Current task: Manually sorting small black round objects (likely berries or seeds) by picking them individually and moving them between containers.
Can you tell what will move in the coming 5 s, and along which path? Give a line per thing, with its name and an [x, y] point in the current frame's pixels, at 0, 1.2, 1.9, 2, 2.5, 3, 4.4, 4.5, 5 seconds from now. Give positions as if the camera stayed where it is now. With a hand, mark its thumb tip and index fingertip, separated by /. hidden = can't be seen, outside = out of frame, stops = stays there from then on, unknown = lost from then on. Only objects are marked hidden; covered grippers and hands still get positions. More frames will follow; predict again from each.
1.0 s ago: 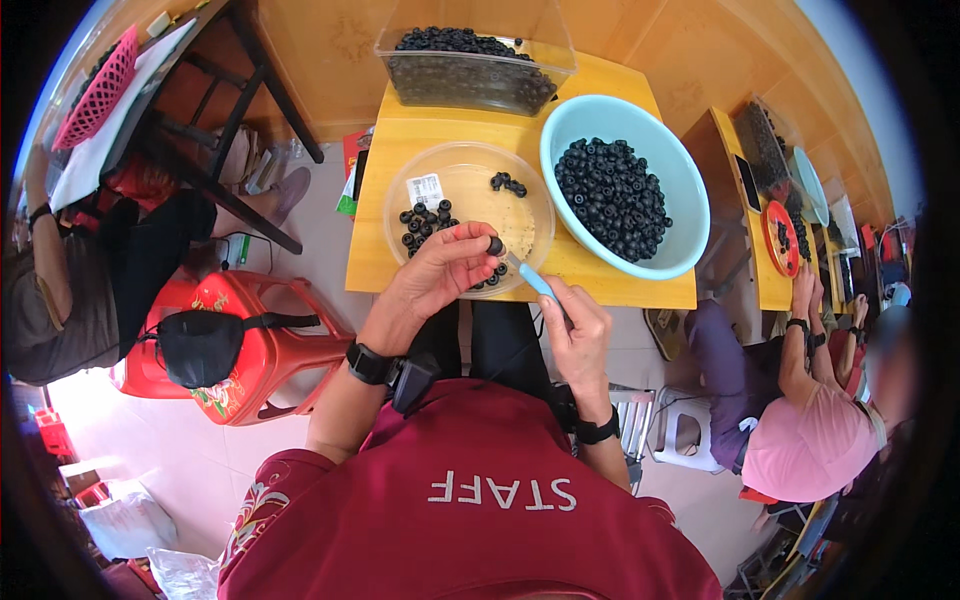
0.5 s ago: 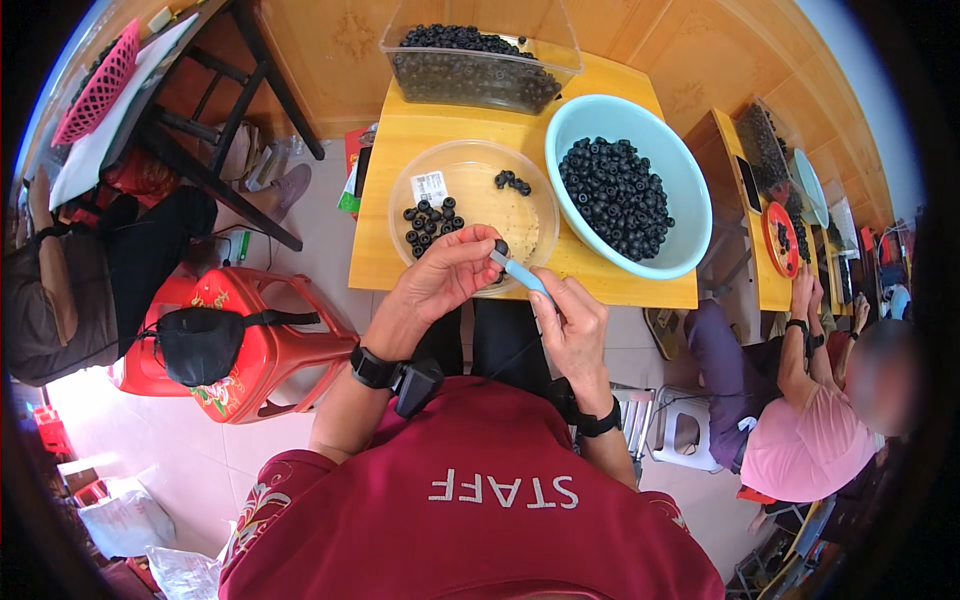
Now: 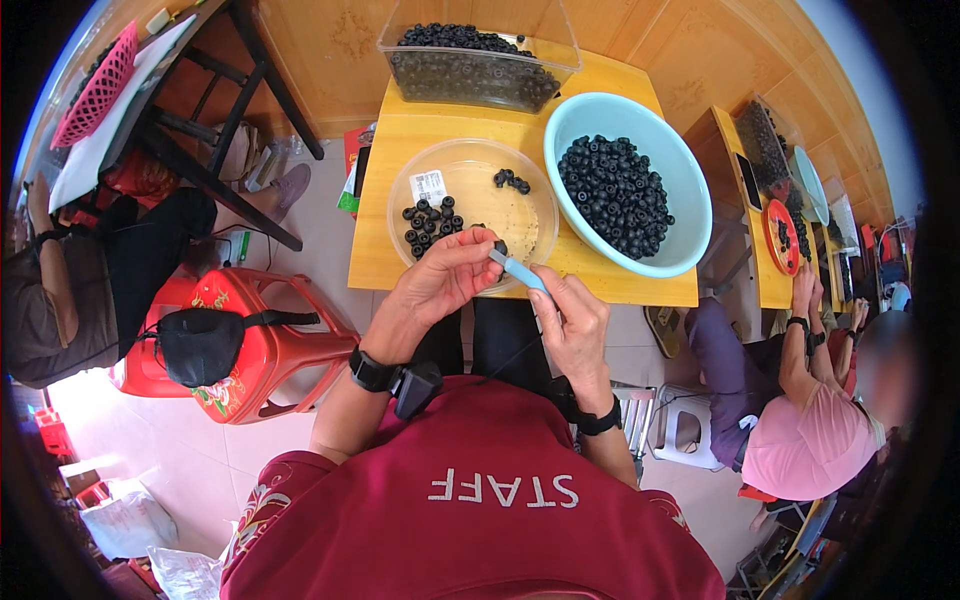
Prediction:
small blue-handled knife: [522, 273] [554, 270] [571, 295] [568, 295] [563, 294] [559, 271] [563, 262] [559, 263] [522, 271]
small black round piece: hidden hidden hidden hidden [495, 177] [503, 224] [495, 251] stops
left hand: [482, 243]/[489, 235] [468, 247]/[477, 238] [577, 169]/[580, 162] [531, 164]/[533, 158] [492, 183]/[491, 172] [491, 218]/[504, 211] [481, 241]/[488, 239] stops
right hand: [533, 291]/[538, 274] [567, 288]/[568, 276] [578, 313]/[581, 301] [577, 313]/[579, 300] [572, 311]/[574, 300] [569, 291]/[570, 277] [576, 283]/[577, 268] [571, 285]/[572, 269] [533, 294]/[539, 272]

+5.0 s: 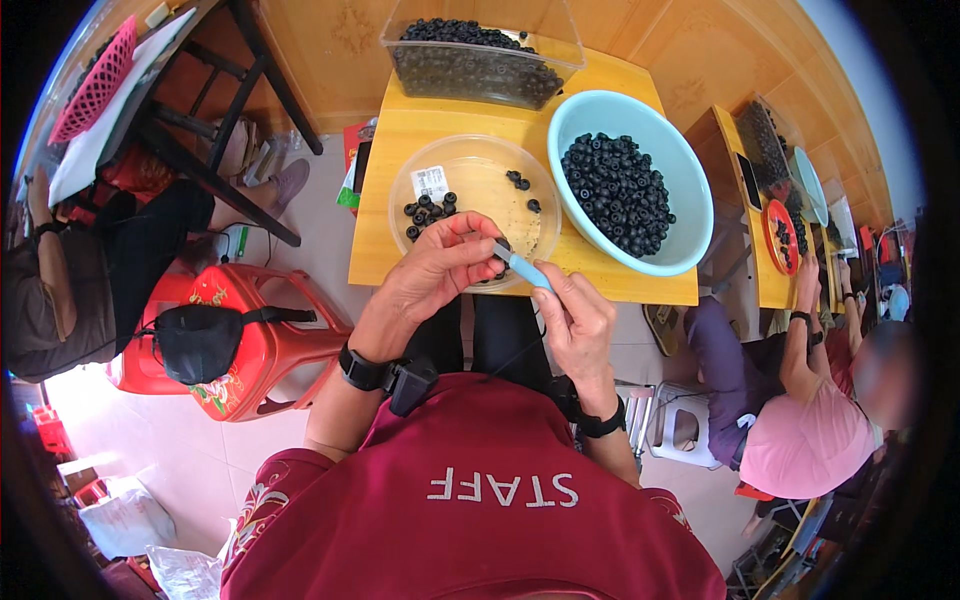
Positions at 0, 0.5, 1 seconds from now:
small blue-handled knife: [525, 268] [522, 269] [579, 279]
left hand: [485, 242]/[490, 232] [479, 245]/[484, 237] [567, 183]/[568, 171]
right hand: [536, 291]/[542, 269] [540, 285]/[543, 265] [587, 299]/[588, 287]

